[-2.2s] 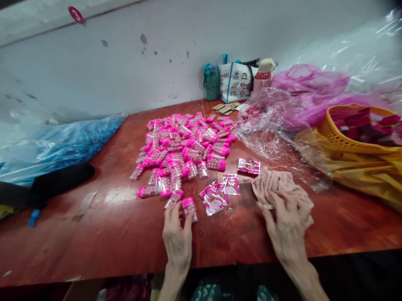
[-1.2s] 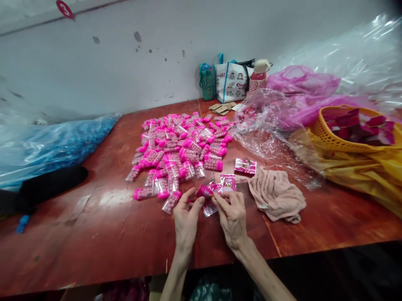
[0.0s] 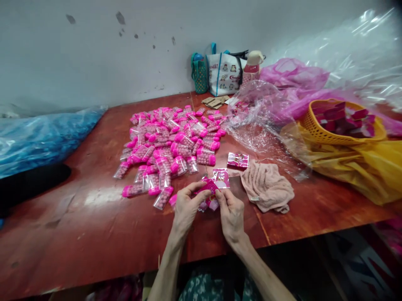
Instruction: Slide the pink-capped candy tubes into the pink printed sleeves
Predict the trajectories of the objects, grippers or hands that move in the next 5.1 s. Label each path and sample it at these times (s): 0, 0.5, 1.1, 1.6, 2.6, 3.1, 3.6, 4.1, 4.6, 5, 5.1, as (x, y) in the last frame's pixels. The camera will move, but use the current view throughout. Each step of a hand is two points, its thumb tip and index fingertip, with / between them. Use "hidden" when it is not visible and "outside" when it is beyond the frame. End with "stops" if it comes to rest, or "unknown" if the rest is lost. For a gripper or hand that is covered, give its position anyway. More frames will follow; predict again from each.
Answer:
pink-capped candy tube: (174, 201) (174, 201) (174, 201) (174, 201) (174, 201) (174, 201) (174, 201) (174, 201) (171, 214) (163, 223) (165, 223)
pink printed sleeve: (209, 187) (190, 219) (192, 226) (192, 230) (185, 224) (174, 225) (175, 222) (144, 231) (140, 231) (151, 226) (154, 226)
left hand: (206, 189)/(206, 185) (185, 213)/(185, 210) (189, 214)/(187, 217) (185, 216)/(186, 228) (183, 224)/(182, 225) (163, 220)/(165, 222) (166, 219)/(169, 218) (139, 226)/(143, 221) (132, 230)/(134, 225) (147, 223)/(150, 216) (150, 221)/(153, 214)
right hand: (219, 192)/(216, 203) (186, 228)/(188, 223) (196, 215)/(198, 233) (187, 224)/(192, 238) (189, 220)/(197, 239) (192, 219)/(193, 224) (182, 229)/(182, 232) (183, 222)/(185, 229) (179, 218)/(177, 212) (172, 232)/(169, 228) (174, 233)/(170, 226)

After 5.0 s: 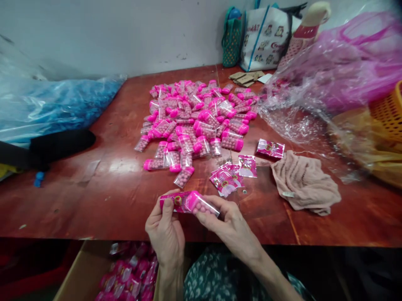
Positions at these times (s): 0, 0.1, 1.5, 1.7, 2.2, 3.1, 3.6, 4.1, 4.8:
pink-capped candy tube: (202, 206) (204, 207) (202, 200) (202, 202) (200, 201) (202, 197) (193, 203) hidden hidden
pink printed sleeve: (175, 202) (178, 203) (182, 192) (182, 190) (184, 189) (196, 191) (189, 200) hidden hidden
left hand: (171, 198)/(173, 192) (175, 197)/(177, 191) (190, 194)/(195, 189) (194, 194)/(198, 189) (190, 196)/(197, 191) (204, 202)/(214, 200) (196, 212)/(205, 206) (170, 240)/(170, 230) (321, 187)/(308, 187)
right hand: (199, 213)/(194, 208) (201, 214)/(195, 205) (201, 210)/(202, 214) (201, 213)/(199, 213) (199, 215)/(196, 211) (200, 207)/(207, 235) (188, 217)/(195, 242) (294, 186)/(291, 190) (329, 179)/(321, 188)

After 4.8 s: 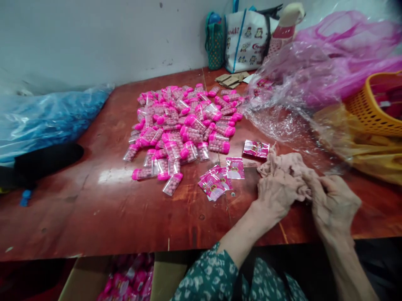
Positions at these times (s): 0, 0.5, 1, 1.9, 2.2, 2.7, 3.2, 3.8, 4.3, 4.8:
pink-capped candy tube: (173, 184) (173, 182) (191, 187) (188, 182) stops
pink printed sleeve: (213, 185) (210, 183) (214, 177) (231, 175) (228, 177) (215, 195) (208, 200) (201, 206) (203, 218) (200, 221)
left hand: (304, 185)/(293, 185) (173, 183)/(169, 181) (188, 188)/(181, 187) (217, 182)/(217, 177) (213, 176)/(215, 174) (214, 189)/(211, 190) (200, 194)/(200, 198) (194, 202)/(200, 203) (194, 212)/(194, 217) (193, 214)/(196, 215)
right hand: (310, 177)/(304, 186) (215, 190)/(214, 191) (221, 192)/(217, 188) (243, 179)/(237, 183) (238, 182)/(233, 188) (215, 198)/(215, 202) (207, 203)/(207, 197) (209, 204)/(201, 204) (207, 212)/(205, 216) (206, 215)/(205, 218)

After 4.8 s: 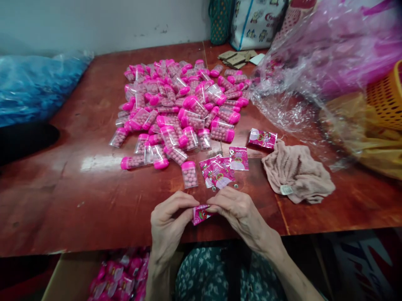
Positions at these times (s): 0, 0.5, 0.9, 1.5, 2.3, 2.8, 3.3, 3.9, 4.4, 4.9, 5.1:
pink-capped candy tube: (190, 174) (190, 174) (190, 174) (190, 174) (196, 200) (201, 199) (206, 203) (204, 196) (205, 202) (201, 200) (198, 198)
pink printed sleeve: (202, 214) (203, 217) (199, 218) (169, 213) (165, 215) (173, 214) (170, 213) (176, 212) (179, 213) (176, 196) (170, 192)
left hand: (195, 208)/(200, 209) (195, 211)/(196, 217) (200, 213)/(200, 210) (167, 212)/(161, 204) (160, 212)/(157, 207) (168, 210)/(166, 205) (168, 202)/(169, 195) (174, 207)/(171, 204) (176, 207)/(173, 201) (184, 196)/(182, 192) (181, 190)/(177, 189)
right hand: (211, 209)/(208, 212) (208, 212)/(204, 213) (204, 208)/(204, 218) (192, 173)/(199, 175) (191, 205)/(193, 194) (195, 209)/(192, 199) (198, 214)/(191, 196) (198, 204)/(194, 188) (200, 216)/(193, 198) (193, 208)/(191, 196) (190, 206)/(195, 210)

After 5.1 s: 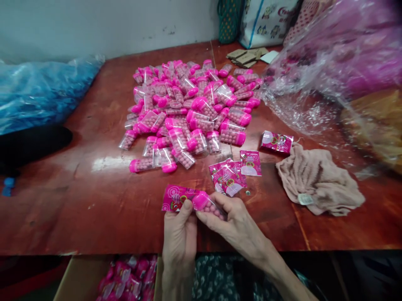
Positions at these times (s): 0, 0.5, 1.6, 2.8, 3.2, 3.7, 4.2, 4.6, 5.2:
pink-capped candy tube: (209, 207) (209, 206) (205, 214) (195, 220) (192, 221) (195, 216) (190, 218) (195, 211) (193, 216)
pink printed sleeve: (180, 199) (183, 189) (188, 195) (179, 198) (180, 202) (181, 197) (178, 200) (186, 199) (186, 197)
left hand: (191, 197)/(186, 195) (194, 196)/(199, 191) (205, 211)/(214, 204) (180, 214)/(193, 208) (188, 216)/(198, 203) (189, 218)/(196, 203) (182, 220)/(196, 207) (198, 214)/(205, 204) (190, 212)/(197, 211)
right hand: (201, 215)/(205, 219) (200, 213)/(198, 216) (207, 243)/(201, 222) (207, 255)/(197, 249) (201, 247)/(189, 237) (202, 233)/(184, 236) (197, 235)/(183, 240) (201, 226)/(189, 226) (203, 226)/(197, 200)

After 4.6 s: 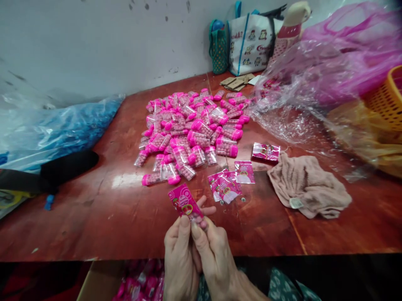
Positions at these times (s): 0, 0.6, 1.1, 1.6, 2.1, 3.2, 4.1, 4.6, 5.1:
pink-capped candy tube: (193, 214) (190, 217) (189, 218) (189, 217) (203, 219) (204, 212) (196, 220) hidden hidden
pink printed sleeve: (185, 203) (185, 201) (183, 205) (185, 207) (202, 214) (203, 209) (195, 218) hidden hidden
left hand: (194, 215)/(200, 207) (188, 213)/(194, 213) (187, 217)/(192, 214) (191, 222)/(194, 218) (202, 227)/(209, 215) (199, 214)/(212, 221) (196, 228)/(201, 231) unknown
right hand: (196, 225)/(188, 228) (198, 225)/(191, 202) (194, 230)/(187, 205) (199, 229)/(191, 210) (212, 230)/(202, 195) (203, 234)/(202, 190) (197, 243)/(194, 202) (291, 196)/(299, 177) (310, 192)/(303, 196)

